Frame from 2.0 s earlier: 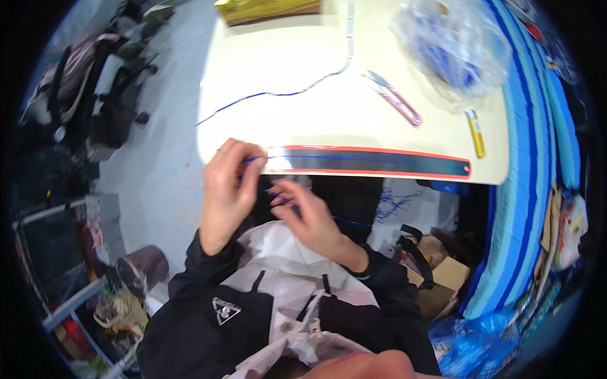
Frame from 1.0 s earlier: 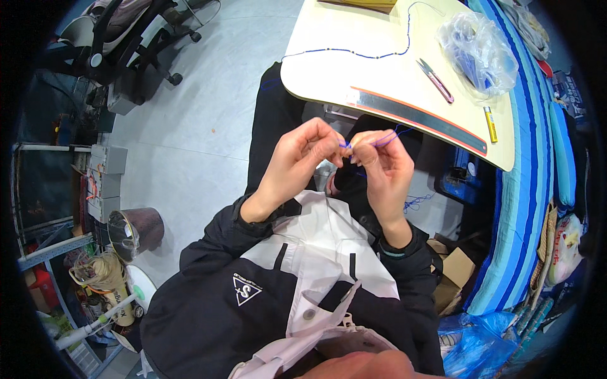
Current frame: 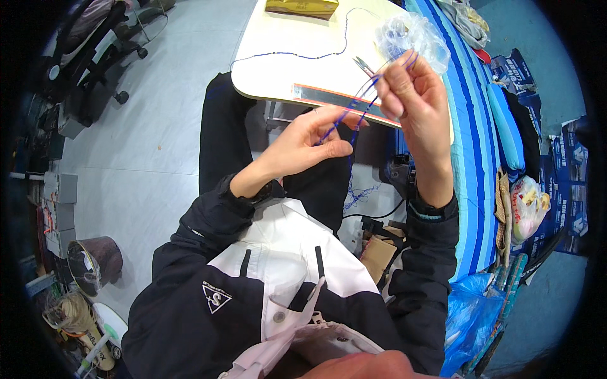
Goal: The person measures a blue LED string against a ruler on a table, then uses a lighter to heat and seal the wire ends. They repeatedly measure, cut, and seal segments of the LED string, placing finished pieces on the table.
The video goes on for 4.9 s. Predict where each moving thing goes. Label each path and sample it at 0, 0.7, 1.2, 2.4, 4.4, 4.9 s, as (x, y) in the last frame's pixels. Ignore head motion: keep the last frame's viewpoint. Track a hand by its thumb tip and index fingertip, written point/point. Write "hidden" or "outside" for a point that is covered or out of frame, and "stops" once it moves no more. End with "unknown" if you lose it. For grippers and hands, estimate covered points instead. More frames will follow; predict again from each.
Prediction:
long blue beaded string: (365, 93) (338, 112) (336, 115) (314, 126) (171, 73) (90, 77)
left hand: (353, 144)/(362, 124) (332, 106)/(339, 97) (329, 110)/(341, 110) (181, 98)/(186, 96) (72, 186)/(73, 186) (74, 182)/(74, 184)
right hand: (390, 67)/(383, 72) (341, 99)/(343, 97) (340, 100)/(342, 100) (406, 150)/(408, 165) unknown

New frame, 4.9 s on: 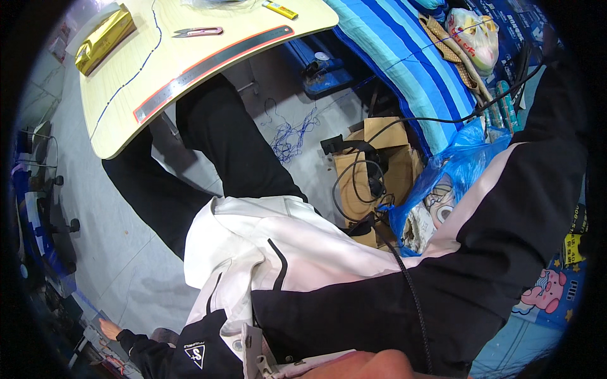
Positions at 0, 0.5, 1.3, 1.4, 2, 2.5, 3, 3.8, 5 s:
long blue beaded string: (43, 242) (235, 152) (191, 174) (189, 174) (181, 219) (218, 185) (227, 187) (111, 283) (91, 213)
left hand: (100, 318)/(102, 320) (81, 302)/(78, 297) (127, 147)/(132, 142) (90, 167)/(91, 158) (51, 216)/(48, 204) unknown

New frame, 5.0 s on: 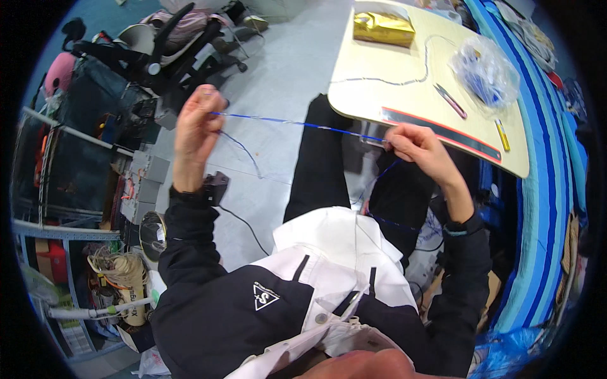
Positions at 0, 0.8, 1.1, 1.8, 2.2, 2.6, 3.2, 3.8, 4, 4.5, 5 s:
long blue beaded string: (303, 124) (378, 163) (369, 174) (287, 158) (305, 164) (309, 163) (392, 143) (399, 138) (397, 140) (394, 127) (399, 129)
left hand: (212, 96)/(209, 92) (149, 156)/(148, 148) (147, 171)/(146, 164) (243, 96)/(252, 97) (301, 110)/(304, 115) (314, 117)/(315, 125) (381, 142)/(382, 149) (386, 135)/(387, 140) (384, 141)/(384, 142) (374, 119)/(374, 117) (372, 119)/(369, 117)
right hand: (391, 137)/(386, 144) (553, 195)/(549, 205) (552, 190)/(548, 200) (359, 180)/(353, 171) (304, 129)/(304, 133) (338, 154)/(345, 155) (403, 139)/(404, 144) (417, 137)/(421, 136) (416, 136)/(419, 138) (448, 142)/(449, 143) (458, 148)/(461, 146)

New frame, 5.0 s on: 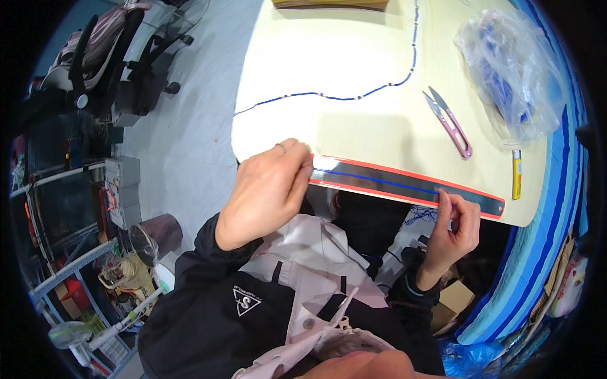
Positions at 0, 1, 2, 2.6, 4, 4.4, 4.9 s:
long blue beaded string: (351, 176) (365, 177) (330, 172) (323, 213) (321, 251) (334, 216) (326, 212)
left hand: (304, 169)/(299, 167) (295, 166)/(291, 167) (303, 169)/(300, 166) (310, 219)/(316, 219) (303, 236)/(307, 231) (325, 226)/(334, 223) (309, 224)/(314, 224)
right hand: (445, 195)/(449, 195) (431, 214)/(449, 199) (372, 207)/(384, 192) (339, 212)/(339, 214) (326, 270)/(327, 273) (361, 237)/(349, 233) (348, 241)/(343, 233)

